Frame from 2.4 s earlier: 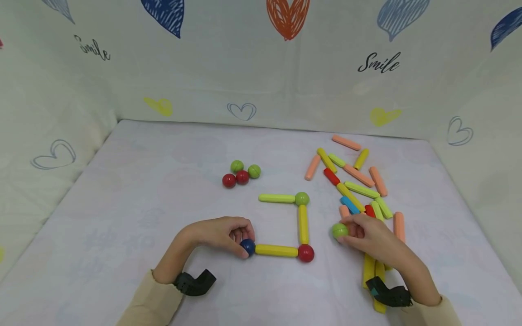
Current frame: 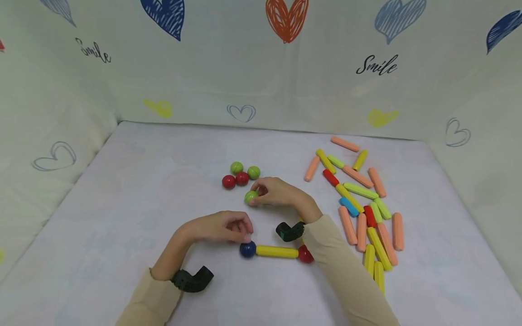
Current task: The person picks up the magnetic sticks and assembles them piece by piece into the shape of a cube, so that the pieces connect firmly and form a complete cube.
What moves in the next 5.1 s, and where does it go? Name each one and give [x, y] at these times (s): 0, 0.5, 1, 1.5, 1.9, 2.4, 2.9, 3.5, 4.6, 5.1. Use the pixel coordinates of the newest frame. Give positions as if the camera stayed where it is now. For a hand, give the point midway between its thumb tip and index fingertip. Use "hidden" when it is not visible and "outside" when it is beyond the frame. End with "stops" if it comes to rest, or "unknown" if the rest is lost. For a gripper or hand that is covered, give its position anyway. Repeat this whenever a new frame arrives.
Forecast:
left hand: [246, 238] [242, 193] [246, 195] [250, 197] [251, 198] [252, 197] stops
right hand: [248, 199] [251, 197] [291, 193] [289, 201] [288, 204] [288, 202] [295, 202] [309, 188] [310, 181] [315, 184]

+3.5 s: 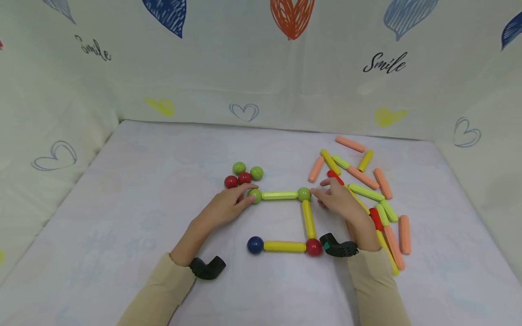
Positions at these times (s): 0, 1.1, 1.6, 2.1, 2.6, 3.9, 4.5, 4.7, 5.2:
long peach magnetic stick: [316, 169] [311, 167] [317, 170] [277, 198] [256, 216] stops
right hand: [313, 190] [314, 182] [319, 185] [278, 217] [256, 237] [254, 231] [306, 199] [328, 194] [349, 203]

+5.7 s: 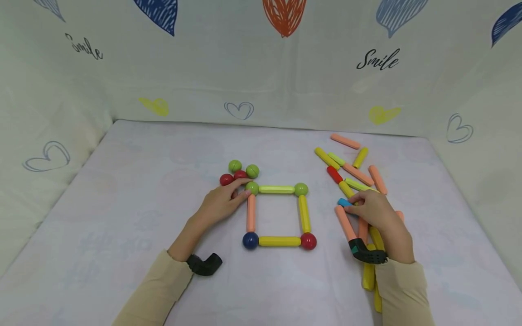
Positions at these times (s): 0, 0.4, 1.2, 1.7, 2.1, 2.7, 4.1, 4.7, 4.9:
short blue magnetic stick: [347, 204] [346, 199] [290, 196] [266, 198] stops
right hand: [346, 206] [346, 203] [289, 200] [264, 202] [261, 201] [261, 201] [344, 185] stops

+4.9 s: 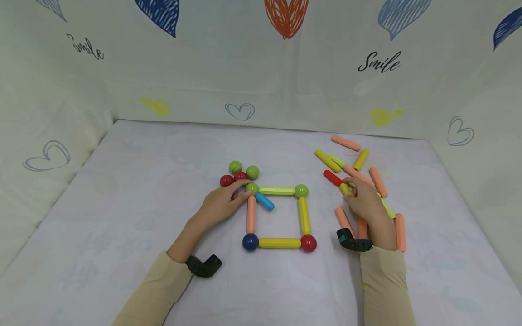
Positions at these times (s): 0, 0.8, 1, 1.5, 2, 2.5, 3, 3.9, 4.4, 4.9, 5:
long yellow magnetic stick: [347, 192] [359, 182] [359, 182] [347, 177] [292, 217] [284, 220] [283, 221] [280, 217] [283, 216] [289, 210] [288, 212]
right hand: [344, 188] [360, 171] [360, 171] [342, 169] [284, 210] [276, 217] [276, 218] [272, 215] [284, 227] [285, 215] [286, 217]

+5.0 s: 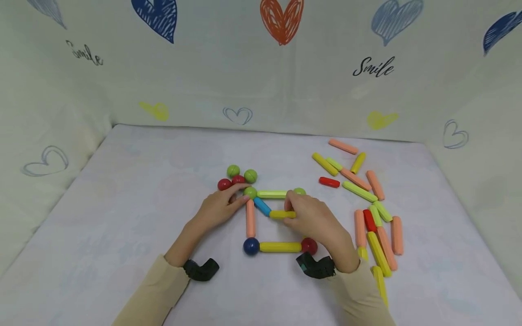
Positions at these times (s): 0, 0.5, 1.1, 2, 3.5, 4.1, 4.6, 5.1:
long peach magnetic stick: [250, 218] [250, 218] [250, 218] [251, 211] [251, 211] [250, 210] [250, 210] [250, 203]
long yellow magnetic stick: [285, 215] [282, 223] [282, 223] [281, 217] [277, 222] stops
long light green magnetic stick: [360, 192] [360, 192] [360, 192] [360, 192] [356, 196] [307, 186] [269, 205] [244, 224]
left hand: [246, 195] [246, 195] [245, 196] [244, 205] [246, 219] [244, 218] [244, 219] [240, 218]
right hand: [283, 219] [278, 226] [277, 228] [279, 217] [355, 197] [305, 184] [267, 213] [243, 232]

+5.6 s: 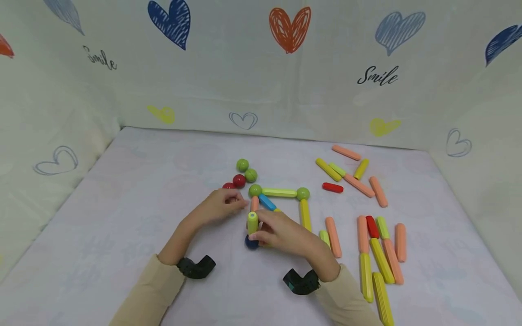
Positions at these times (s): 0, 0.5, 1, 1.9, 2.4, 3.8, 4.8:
red magnetic ball: [228, 187] [229, 189] [228, 190] [243, 200] [253, 213] stops
long peach magnetic stick: [334, 237] [334, 237] [334, 237] [334, 237] [334, 237] [334, 239] [338, 223]
left hand: [240, 206] [225, 186] [225, 190] [240, 200] [250, 213] stops
right hand: [247, 238] [247, 238] [246, 238] [248, 240] [249, 240] [331, 226] [342, 233]

